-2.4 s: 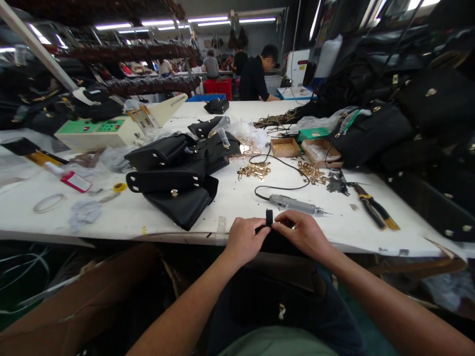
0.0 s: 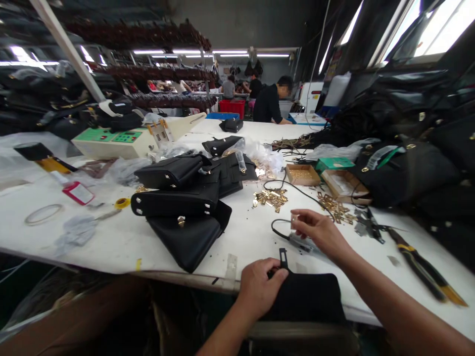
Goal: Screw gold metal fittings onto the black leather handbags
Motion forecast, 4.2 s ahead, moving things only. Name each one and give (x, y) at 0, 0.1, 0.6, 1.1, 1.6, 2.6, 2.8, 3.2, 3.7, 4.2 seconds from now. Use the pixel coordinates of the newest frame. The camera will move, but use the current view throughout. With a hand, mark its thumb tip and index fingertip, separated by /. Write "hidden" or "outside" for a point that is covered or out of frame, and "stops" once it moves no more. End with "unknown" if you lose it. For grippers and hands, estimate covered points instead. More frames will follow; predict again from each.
black leather handbag with beige lining: (301, 302) (304, 309) (328, 342) (327, 346) (327, 344) (329, 344) (330, 347) (332, 350) stops
gold clasp frame fitting: (292, 218) (292, 240) (300, 263) (300, 268) (298, 266) (299, 266) (302, 269) (305, 274) stops
left hand: (284, 273)/(284, 276) (287, 275)/(287, 281) (302, 285)/(300, 290) (301, 283)/(298, 277) (302, 281)/(300, 267) (300, 269)/(300, 270) (302, 270)/(301, 273) (305, 275)/(306, 278) (306, 277)/(305, 279) (301, 291)/(305, 275)
right hand: (292, 221)/(290, 214) (295, 240)/(290, 236) (304, 259)/(295, 255) (305, 265)/(293, 260) (304, 267)/(295, 265) (307, 275)/(296, 264) (313, 285)/(299, 268) (316, 293)/(302, 273) stops

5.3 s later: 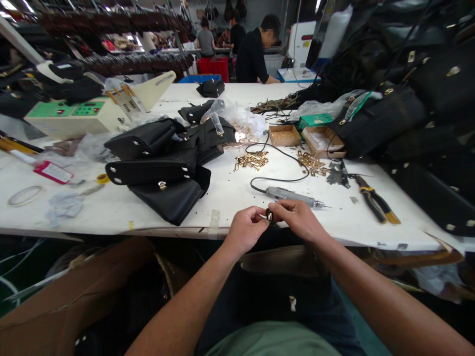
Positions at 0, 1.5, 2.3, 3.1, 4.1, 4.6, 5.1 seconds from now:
black leather handbag with beige lining: (284, 259) (277, 289) (271, 263) (271, 255) (270, 248) (268, 259) (269, 259)
gold clasp frame fitting: (269, 215) (275, 235) (264, 217) (263, 217) (261, 216) (263, 215) hidden
gold backing plate fitting: hidden hidden hidden hidden hidden (269, 207) (266, 218)
left hand: (269, 222)/(271, 218) (276, 248)/(273, 246) (265, 231)/(263, 229) (264, 231)/(266, 230) (264, 232)/(264, 232) (265, 229)/(268, 228) (265, 229)/(263, 219)
right hand: (270, 207)/(272, 220) (276, 231)/(277, 233) (265, 214)/(266, 216) (266, 211)/(265, 214) (232, 165)/(236, 168) (270, 200)/(274, 209) (265, 209)/(266, 216)

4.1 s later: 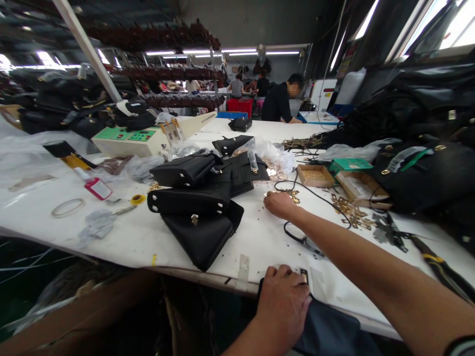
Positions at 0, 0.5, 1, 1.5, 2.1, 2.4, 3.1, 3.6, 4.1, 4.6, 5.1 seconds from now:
black leather handbag with beige lining: (323, 331) (321, 348) (322, 349) (321, 346) (320, 345) (320, 341) (330, 334) (323, 335) (324, 341) stops
gray corded electric screwdriver: (313, 246) (313, 246) (313, 246) (313, 246) (313, 246) (313, 246) (313, 246) (327, 247) (412, 216) (405, 217) (401, 219)
gold backing plate fitting: hidden (314, 264) (309, 278) (306, 275) (307, 274) stops
left hand: (312, 302)/(310, 300) (312, 297)/(314, 294) (309, 295)/(307, 280) (310, 295)/(313, 284) (310, 294)/(313, 284) (310, 293)/(314, 283) (304, 286)/(314, 281) (305, 287)/(313, 283) stops
right hand: (266, 202)/(268, 205) (317, 255)/(320, 268) (308, 265)/(308, 275) (306, 267)/(307, 273) (312, 269)/(309, 272) (312, 269)/(309, 272) (336, 262)/(331, 261) (340, 262)/(336, 247) (402, 214)/(399, 219) (382, 209)/(382, 220) (379, 208)/(381, 219)

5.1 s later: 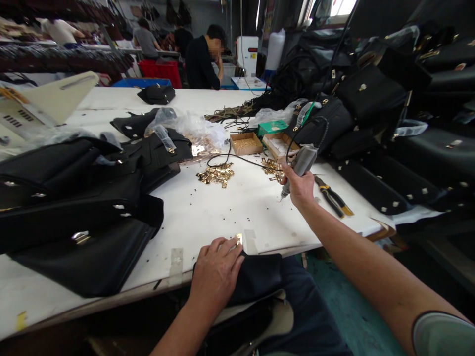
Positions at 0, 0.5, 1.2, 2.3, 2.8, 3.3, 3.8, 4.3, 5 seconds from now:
black leather handbag with beige lining: (254, 292) (252, 301) (250, 304) stops
gray corded electric screwdriver: (300, 169) (273, 197) (265, 206) (267, 204) (263, 196) (262, 196) (240, 202) (248, 200) (250, 196)
left hand: (238, 257)/(244, 248) (247, 262)/(245, 250) (244, 259)/(244, 250) stops
right hand: (283, 165)/(287, 174) (258, 190)/(263, 198) (248, 200)/(254, 208) (249, 200)/(254, 209) (244, 192)/(248, 200) (242, 193)/(246, 201) (218, 216)/(226, 222) (227, 218)/(232, 222) (225, 212)/(234, 217)

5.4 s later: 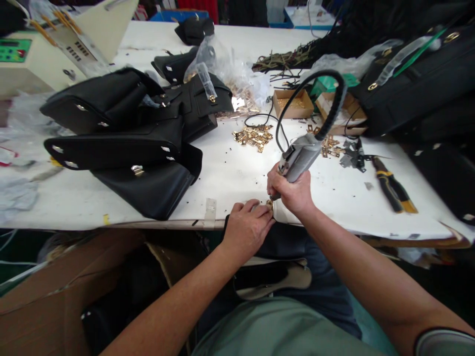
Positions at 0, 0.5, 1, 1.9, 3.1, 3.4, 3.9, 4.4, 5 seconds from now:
gray corded electric screwdriver: (297, 162) (299, 162) (298, 160) (307, 159) (310, 159) stops
left hand: (272, 221)/(273, 215) (271, 220)/(273, 214) (272, 220)/(274, 209) (272, 213)/(266, 188) (273, 213)/(270, 201) stops
right hand: (268, 175)/(274, 186) (267, 172)/(275, 185) (268, 168)/(273, 177) (276, 166)/(281, 177) stops

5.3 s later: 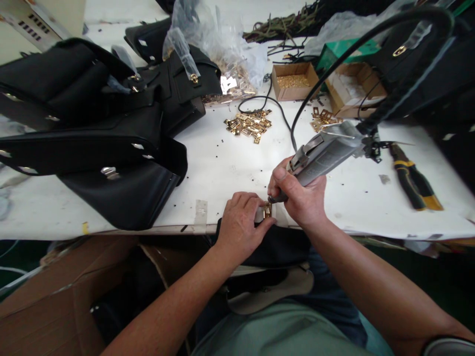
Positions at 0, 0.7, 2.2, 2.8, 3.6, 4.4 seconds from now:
gray corded electric screwdriver: (319, 156) (318, 161) (313, 158) (317, 159) (325, 168) (328, 171)
left hand: (271, 219)/(266, 208) (266, 224)/(270, 217) (261, 217)/(265, 195) (260, 214)/(268, 191) (259, 215)/(265, 193) (267, 221)/(265, 198)
right hand: (273, 169)/(277, 178) (273, 172)/(277, 182) (271, 169)/(277, 181) (275, 170)/(280, 182) (281, 175)/(282, 184) (282, 179)/(285, 187)

